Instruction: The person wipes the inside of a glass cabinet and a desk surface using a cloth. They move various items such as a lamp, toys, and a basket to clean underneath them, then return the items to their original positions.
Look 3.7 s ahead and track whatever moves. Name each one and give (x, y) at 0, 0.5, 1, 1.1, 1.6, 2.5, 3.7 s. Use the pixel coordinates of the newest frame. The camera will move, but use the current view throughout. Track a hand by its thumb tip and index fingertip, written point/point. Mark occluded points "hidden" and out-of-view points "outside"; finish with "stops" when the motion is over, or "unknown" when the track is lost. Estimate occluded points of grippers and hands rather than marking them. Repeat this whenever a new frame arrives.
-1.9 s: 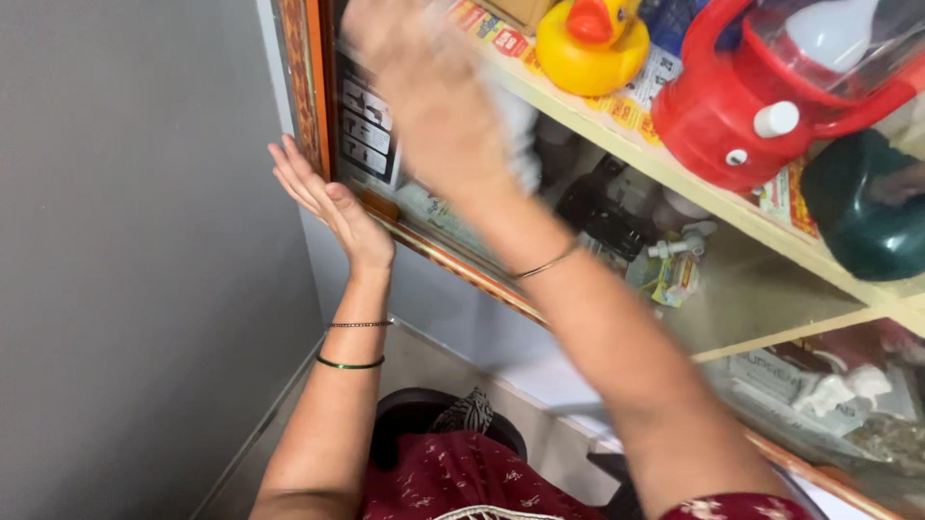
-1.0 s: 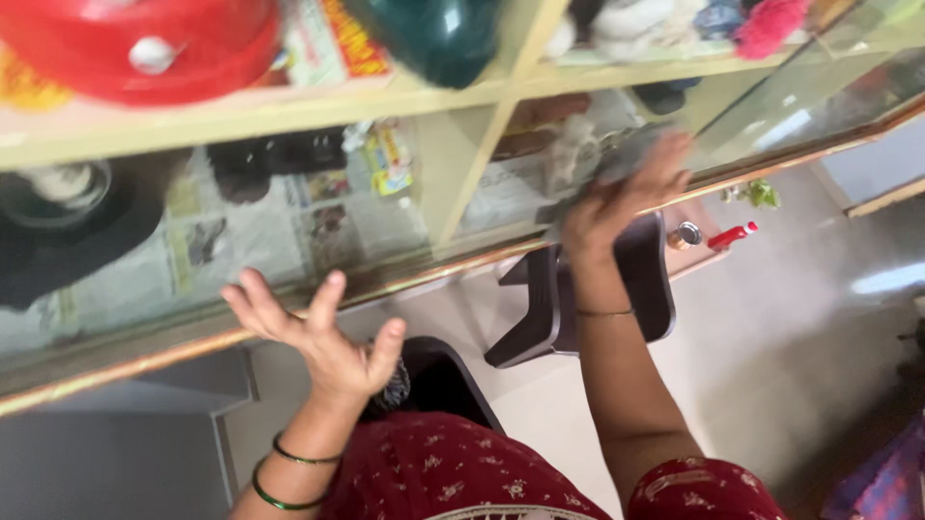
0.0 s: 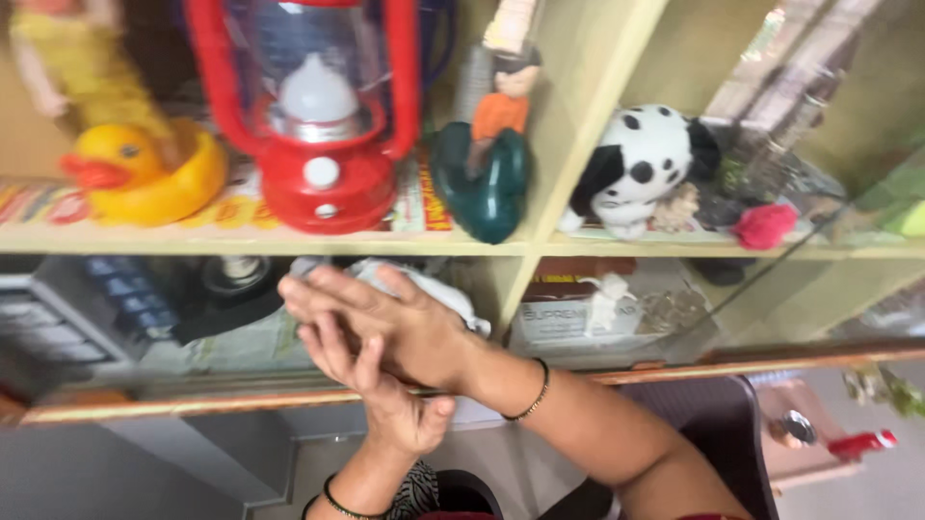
grey cloth: (423, 289) (510, 179) (244, 366) (291, 377) outside outside outside
black and white striped cloth: (416, 491) (416, 491) (416, 491) (416, 491) (416, 491) (416, 491) (416, 519)
left hand: (446, 400)/(373, 330) (257, 397)/(158, 335) (149, 469)/(55, 441) (159, 472)/(81, 452) outside outside outside
right hand: (364, 317)/(323, 286) (380, 84)/(375, 7) (158, 413)/(89, 395) (211, 428)/(156, 412) (310, 505)/(301, 498) outside (431, 502)/(419, 493)

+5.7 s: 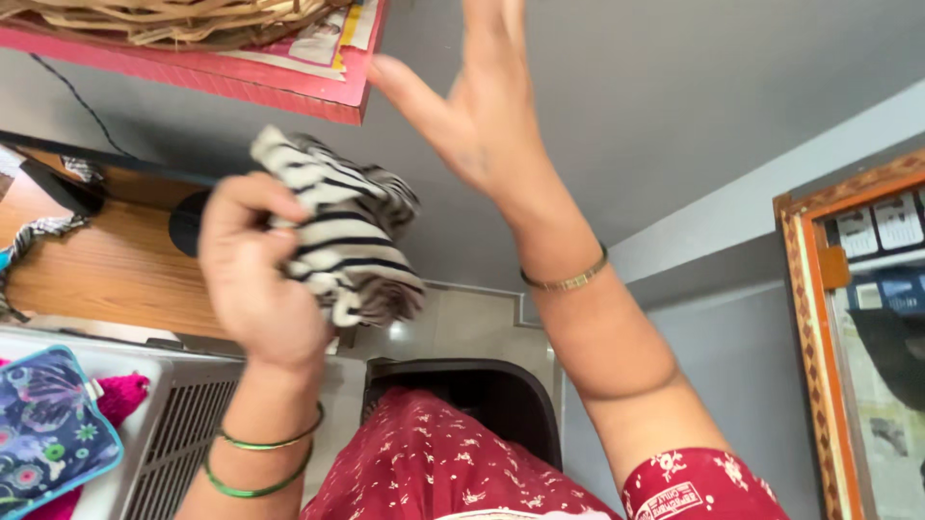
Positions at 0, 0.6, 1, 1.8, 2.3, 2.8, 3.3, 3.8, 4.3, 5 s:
black and white striped cloth: (344, 231) (326, 256) (310, 263) (145, 449) outside outside outside outside outside (238, 498)
wicker basket with figurine: (181, 20) (207, 55) (228, 83) outside outside outside outside outside outside outside
left hand: (282, 237)/(293, 223) (192, 130)/(175, 93) (126, 138)/(142, 65) outside outside outside outside outside outside (190, 497)/(183, 500)

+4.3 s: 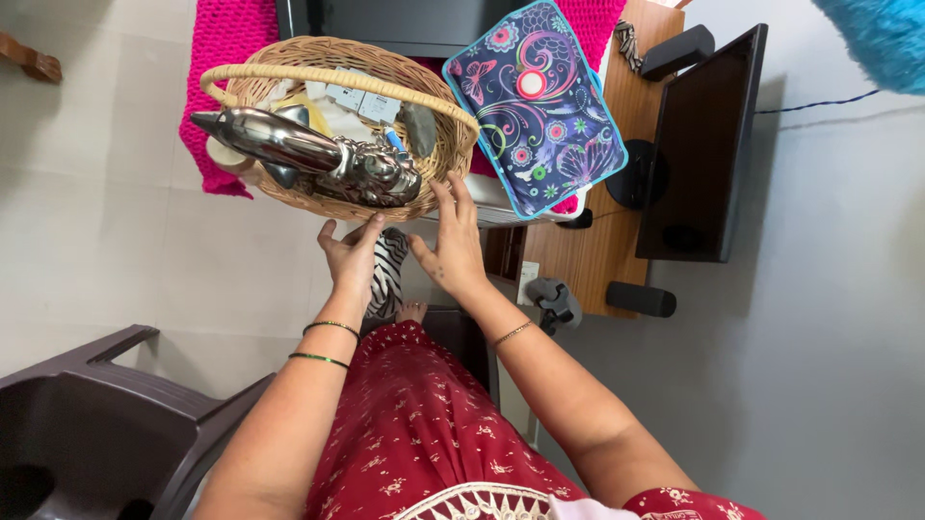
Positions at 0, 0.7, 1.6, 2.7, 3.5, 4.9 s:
black and white striped cloth: (386, 272) (472, 316) outside outside (585, 387) (548, 249)
wicker basket with figurine: (347, 133) (433, 167) stops
small white square lamp: hidden hidden outside outside (756, 292) (585, 277)
left hand: (381, 218)/(334, 220) (478, 276)/(466, 261) outside outside (639, 354)/(636, 327) (592, 260)/(588, 251)
right hand: (411, 239)/(435, 180) (506, 293)/(523, 257) outside outside (705, 333)/(787, 312) (578, 277)/(590, 272)

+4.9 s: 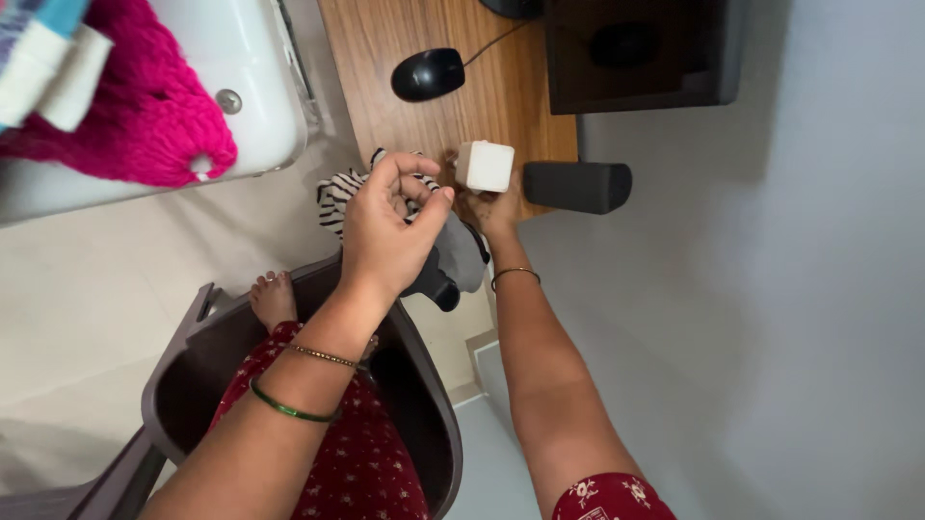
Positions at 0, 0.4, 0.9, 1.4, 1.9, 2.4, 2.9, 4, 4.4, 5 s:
black and white striped cloth: (344, 202) (349, 216) hidden hidden hidden hidden hidden outside outside hidden
left hand: (447, 191)/(434, 173) (492, 225)/(475, 194) unknown
right hand: (470, 174)/(488, 157) (520, 244)/(538, 212) outside unknown

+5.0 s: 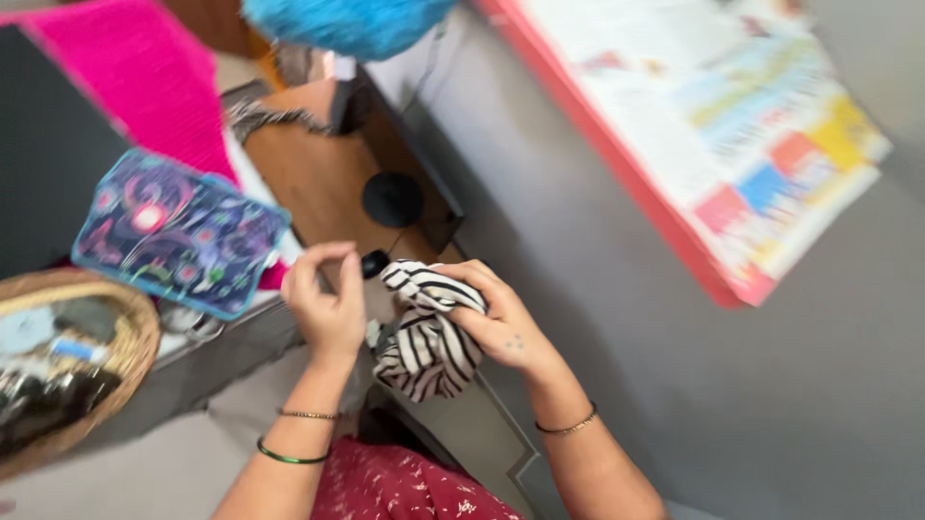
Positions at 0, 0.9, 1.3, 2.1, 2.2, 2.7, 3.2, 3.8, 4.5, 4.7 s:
black and white striped cloth: (428, 329) (678, 398) outside (718, 140) (726, 137) (694, 72) (744, 112) (750, 192) (731, 182) (715, 152)
newspaper sheet: (708, 123) (759, 121) outside outside outside outside outside outside outside outside
left hand: (352, 255)/(341, 249) (726, 302)/(733, 287) outside outside outside outside outside outside outside outside
right hand: (453, 310)/(436, 274) (753, 370)/(766, 329) outside (624, 67)/(603, 18) (587, 83)/(559, 42) outside (708, 4)/outside (719, 160)/(719, 116) (694, 3)/outside outside

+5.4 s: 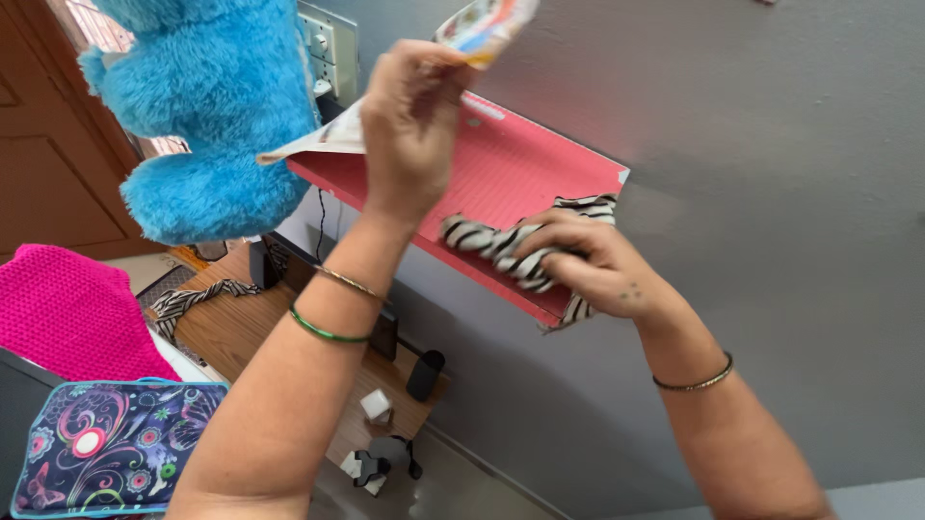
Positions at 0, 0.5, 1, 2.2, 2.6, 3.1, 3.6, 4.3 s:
black and white striped cloth: (528, 253) (673, 313) (672, 291) (524, 118) (473, 148) (485, 130) (539, 152) (605, 226)
newspaper sheet: (419, 65) (503, 170) (488, 185) (450, 182) stops
left hand: (463, 74)/(457, 63) (602, 263)/(602, 257) (416, 175)/(381, 153) (483, 211)/(439, 153) (480, 215)/(434, 165) (477, 198)/(437, 167) (469, 192)/(424, 152) (463, 191)/(424, 151)
right hand: (558, 264)/(525, 258) (730, 233)/(715, 215) (759, 222)/(741, 203) (396, 38)/(361, 36) (388, 134)/(361, 125) (442, 74)/(430, 66) (506, 122)/(494, 111) (597, 169)/(590, 156)

